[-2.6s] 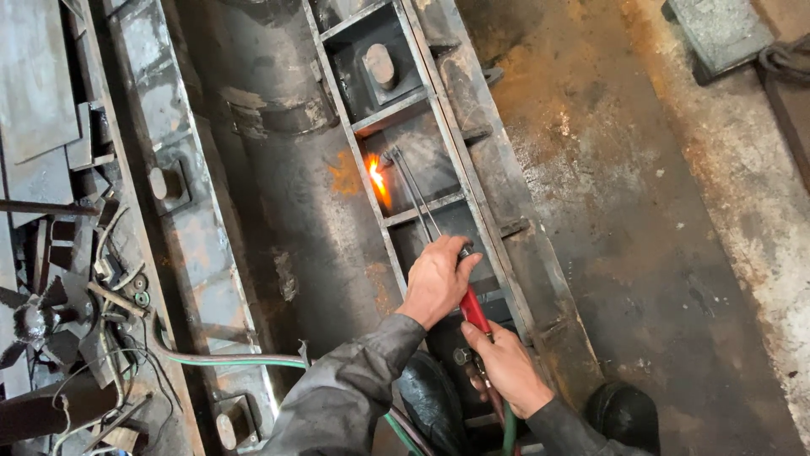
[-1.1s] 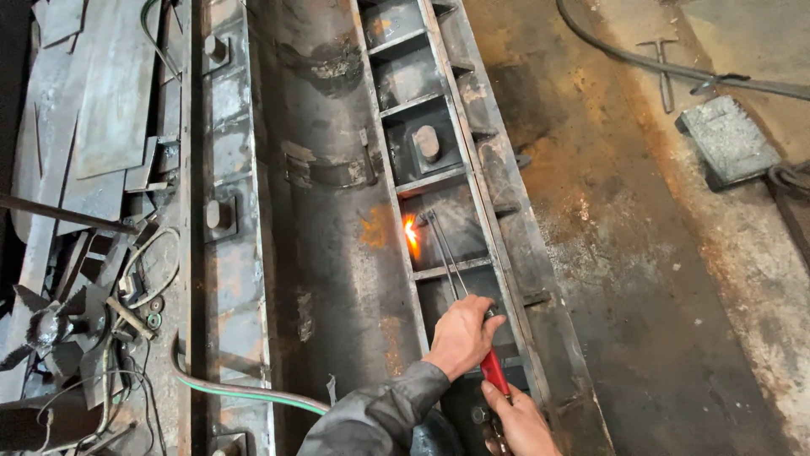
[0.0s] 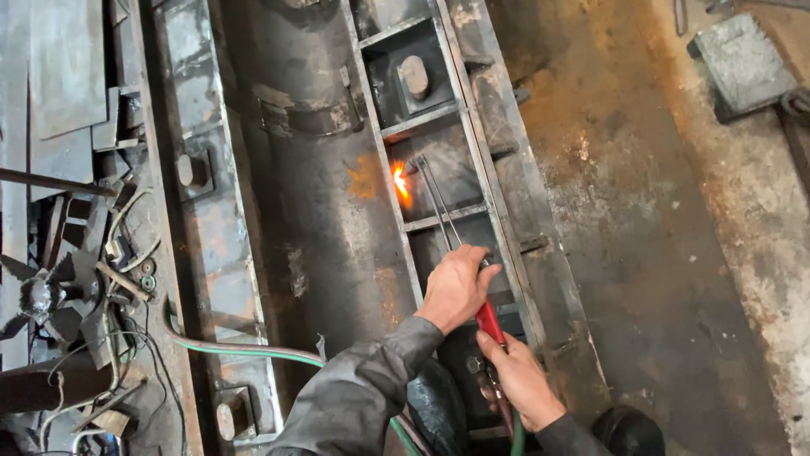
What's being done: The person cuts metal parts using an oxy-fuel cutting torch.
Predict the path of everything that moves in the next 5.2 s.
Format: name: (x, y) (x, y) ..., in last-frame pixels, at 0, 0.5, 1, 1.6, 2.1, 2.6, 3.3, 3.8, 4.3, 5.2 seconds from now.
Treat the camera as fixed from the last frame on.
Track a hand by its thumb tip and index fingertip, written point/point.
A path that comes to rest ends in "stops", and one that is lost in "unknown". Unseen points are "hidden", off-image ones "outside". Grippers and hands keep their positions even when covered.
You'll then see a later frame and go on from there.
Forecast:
right hand: (481, 336)/(478, 347) (481, 334)/(477, 345) (481, 332)/(475, 343) (480, 333)/(476, 345) (481, 333)/(475, 344) (480, 333)/(477, 347) (480, 332)/(475, 345) (480, 332)/(475, 345) (480, 336)/(474, 346) (492, 340)/(496, 339)

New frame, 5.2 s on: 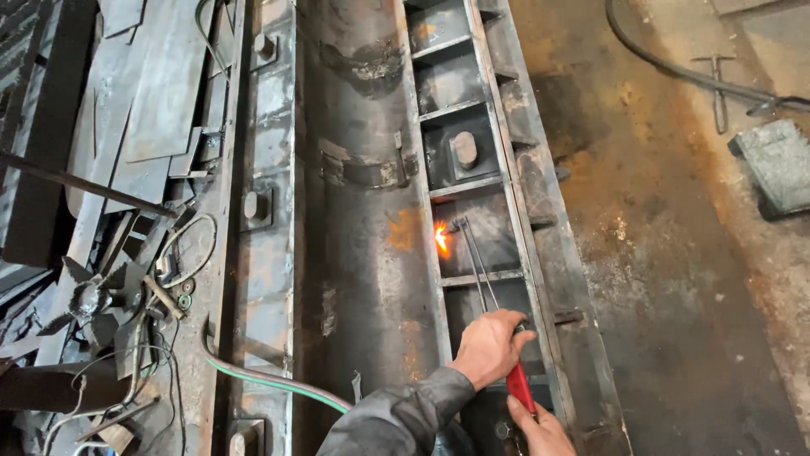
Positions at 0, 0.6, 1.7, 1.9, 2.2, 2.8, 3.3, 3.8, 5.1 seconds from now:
right hand: (513, 399)/(517, 400) (518, 399)/(522, 397) (514, 400)/(507, 404) (509, 398)/(503, 405) stops

